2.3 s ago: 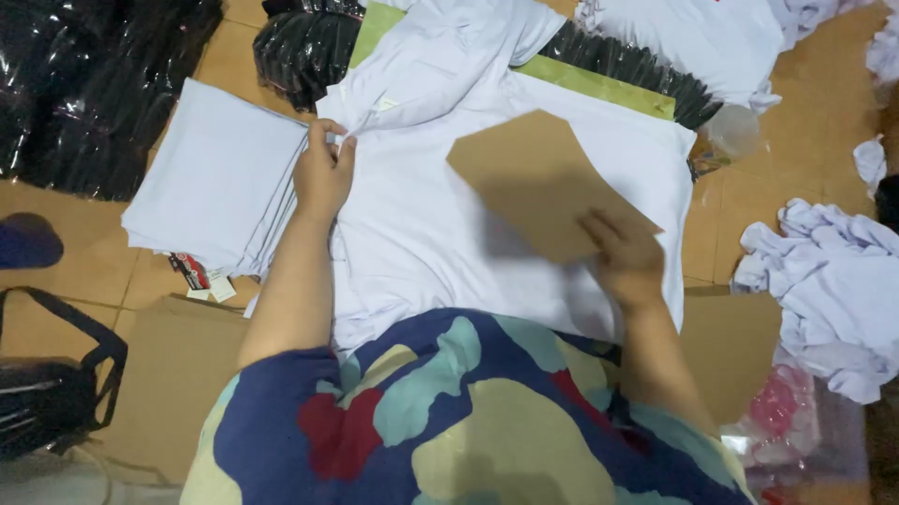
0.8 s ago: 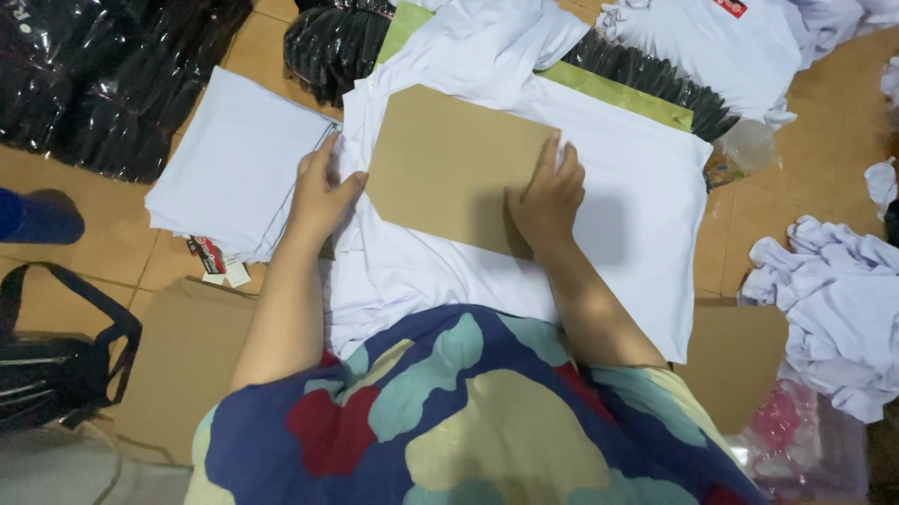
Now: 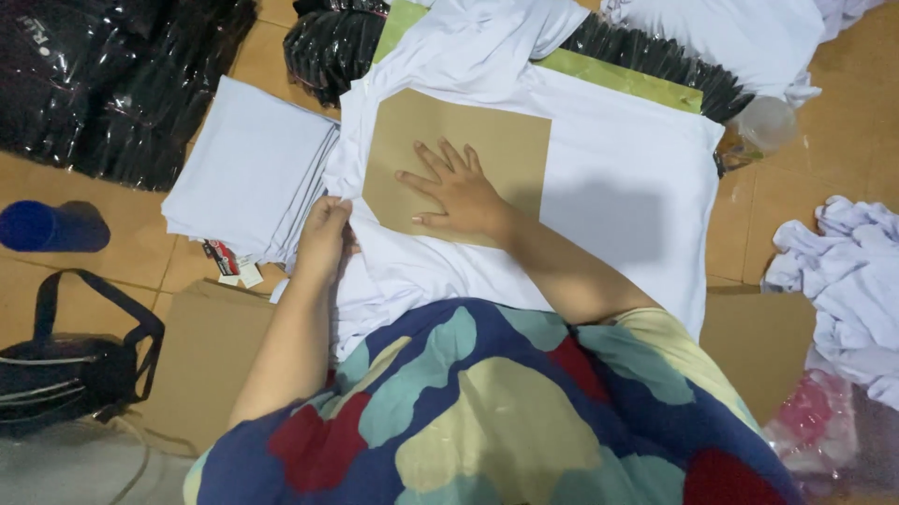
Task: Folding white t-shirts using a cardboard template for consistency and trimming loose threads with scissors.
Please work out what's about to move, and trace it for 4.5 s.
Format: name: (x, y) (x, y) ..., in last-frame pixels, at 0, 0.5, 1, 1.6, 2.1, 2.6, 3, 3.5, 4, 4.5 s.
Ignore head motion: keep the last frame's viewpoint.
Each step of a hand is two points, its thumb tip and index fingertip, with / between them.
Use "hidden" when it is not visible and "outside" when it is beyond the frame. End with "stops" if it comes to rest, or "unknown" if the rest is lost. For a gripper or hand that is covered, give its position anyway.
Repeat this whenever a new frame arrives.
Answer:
white long-sleeved t-shirt: (506, 217) (515, 214) (524, 224) (510, 219) (504, 201) (511, 201) (526, 205) (527, 210) (530, 205) (527, 213)
left hand: (345, 205)/(350, 209) (380, 292)/(379, 285) (344, 367)/(338, 378) (420, 190)/(406, 156) (417, 188)/(407, 168) (411, 188)/(404, 181) (411, 188)/(403, 161) (411, 191)/(407, 160) (403, 187)/(402, 152) (397, 204)/(372, 188)
right hand: (414, 219)/(400, 177) (414, 217)/(397, 175) (436, 210)/(404, 176) (465, 180)/(455, 160) (623, 336)/(628, 310) (746, 271)/(744, 267) (669, 271)/(684, 258) (631, 317)/(631, 312) (708, 266)/(717, 240) (737, 256)/(738, 241)

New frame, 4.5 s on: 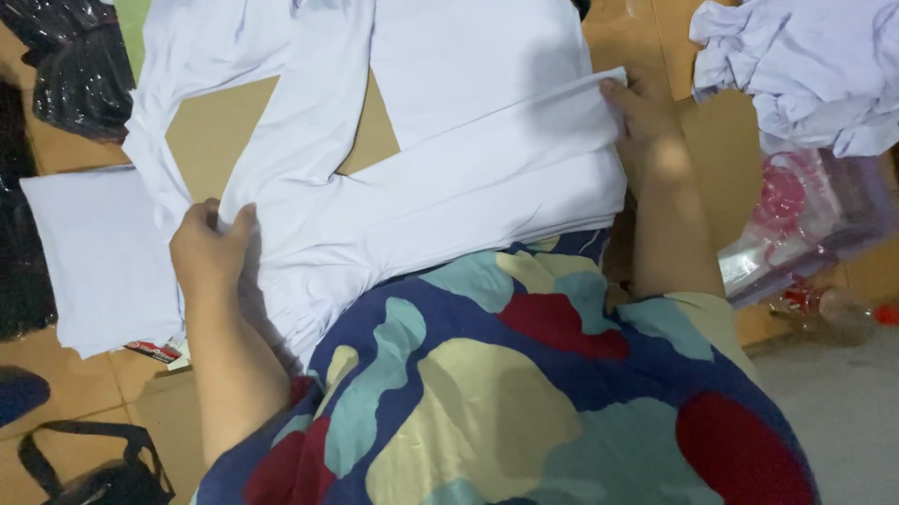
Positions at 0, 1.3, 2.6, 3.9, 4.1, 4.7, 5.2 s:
white long-sleeved t-shirt: (379, 154) (377, 156) (379, 136) (380, 142) (384, 139) (383, 141) (393, 137)
left hand: (246, 214)/(214, 210) (240, 224)/(208, 199) (288, 205)/(235, 157) (228, 198)/(233, 187) (231, 208)/(241, 200) (252, 198)/(255, 191) (372, 173)/(378, 136)
right hand: (607, 90)/(603, 74) (482, 104)/(466, 86) (339, 81)/(345, 82) outside (572, 55)/(564, 51) (573, 67)/(563, 61) (586, 83)/(588, 94)

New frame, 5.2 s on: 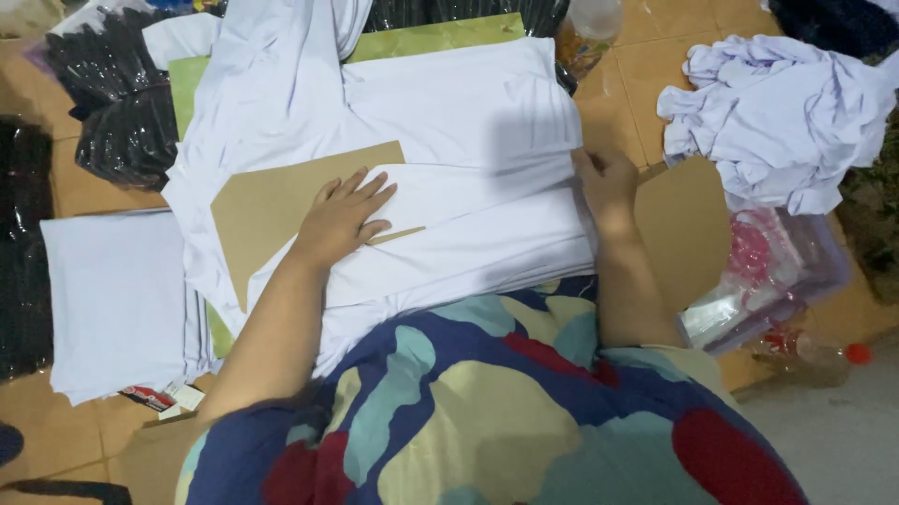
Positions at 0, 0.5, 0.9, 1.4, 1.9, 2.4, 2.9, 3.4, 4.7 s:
left hand: (387, 223)/(394, 191) (396, 237)/(388, 184) (397, 234)/(389, 179) (394, 234)/(385, 180) (280, 161)/(280, 140) (258, 109)/(242, 111) (223, 99)/(224, 101) (270, 234)/(272, 232) (265, 240)/(264, 237)
right hand: (577, 153)/(579, 162) (566, 154)/(575, 147) (416, 234)/(402, 195) (506, 156)/(526, 112) (371, 155)/(370, 145) (369, 166)/(364, 151) (368, 165)/(359, 136) (388, 157)/(370, 147) (453, 118)/(452, 107)

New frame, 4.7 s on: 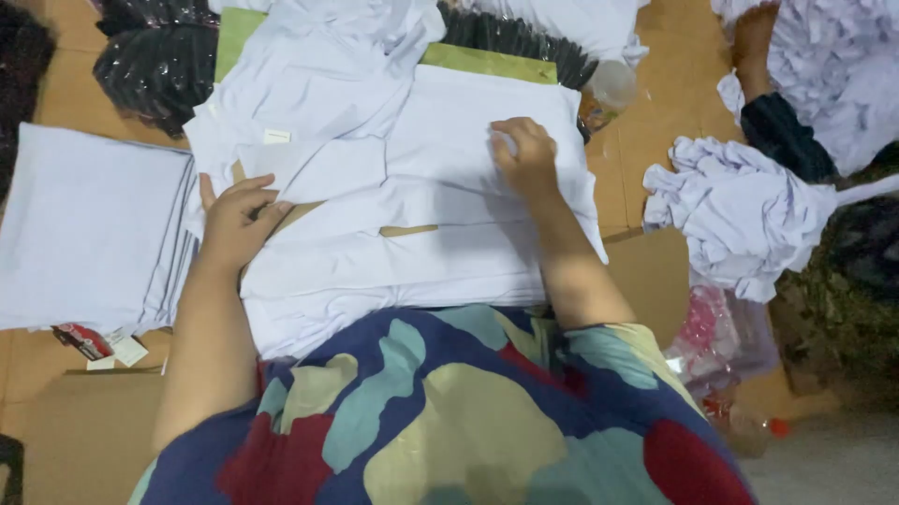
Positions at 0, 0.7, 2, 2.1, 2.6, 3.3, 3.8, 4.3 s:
white long-sleeved t-shirt: (400, 203) (390, 196) (407, 223) (409, 219) (415, 221) (411, 219) (421, 228) (414, 222)
left hand: (285, 205)/(284, 202) (288, 224)/(286, 213) (316, 205)/(301, 200) (318, 205)/(304, 197) (296, 199)/(289, 202) (335, 206)/(322, 184) (281, 223)/(287, 213) (295, 205)/(277, 212)
right hand: (492, 139)/(492, 129) (534, 72)/(536, 52) (604, 219)/(600, 219) (594, 225)/(597, 216) (609, 230)/(603, 219) (576, 212)/(583, 213) (625, 365)/(647, 361) (581, 223)/(589, 197)

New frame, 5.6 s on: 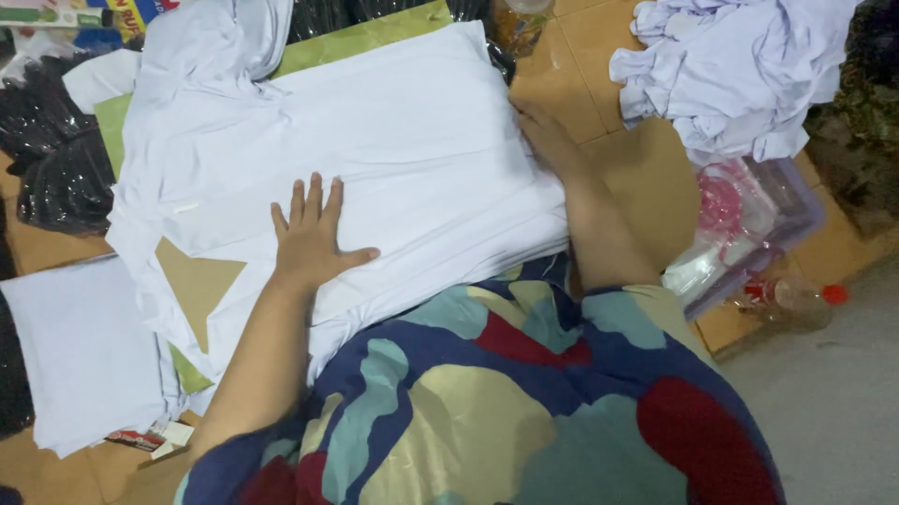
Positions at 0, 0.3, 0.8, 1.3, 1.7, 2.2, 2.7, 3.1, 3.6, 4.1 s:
white long-sleeved t-shirt: (372, 217) (368, 228) (368, 232) (343, 231) (314, 237) (284, 251) (269, 255) (269, 255) (269, 255) (281, 247)
left hand: (379, 254)/(335, 184) (450, 198)/(428, 144) (459, 168)/(475, 157) (455, 172)/(467, 159) (251, 218)/(277, 207) (178, 269)/(180, 256) (187, 304)/(150, 271) (247, 263)/(216, 225) (241, 252)/(193, 232) (235, 254)/(188, 233)
right hand: (516, 114)/(513, 100) (517, 125)/(519, 116) (513, 147)/(522, 132) (502, 142)/(475, 144) (504, 160)/(476, 165) (343, 220)/(328, 205) (295, 268)/(278, 222) (292, 267)/(275, 220) (326, 207)/(332, 161) (347, 209)/(349, 182)

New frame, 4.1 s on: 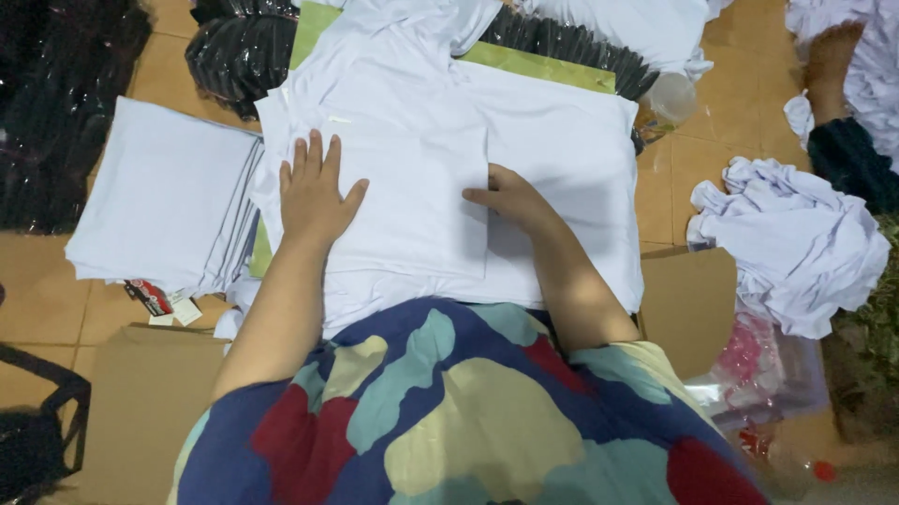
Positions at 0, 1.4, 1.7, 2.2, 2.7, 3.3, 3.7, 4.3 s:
brown cardboard template: hidden (415, 162) (461, 166) hidden hidden hidden hidden hidden
white long-sleeved t-shirt: (393, 196) (514, 229) (538, 236) (544, 230) (553, 236) stops
left hand: (364, 182)/(334, 144) (368, 190)/(416, 192) (449, 182)/(458, 185) (487, 196)/(481, 143) (459, 179)/(442, 139) (438, 195)/(443, 198) (472, 193)/(493, 195) (500, 221)/(513, 187)
right hand: (465, 194)/(472, 174) (589, 245)/(600, 216) (602, 246)/(605, 223) (584, 232)/(606, 204) (474, 233)/(490, 186) (463, 237)/(482, 182) (460, 242)/(483, 190) (541, 234)/(541, 199)

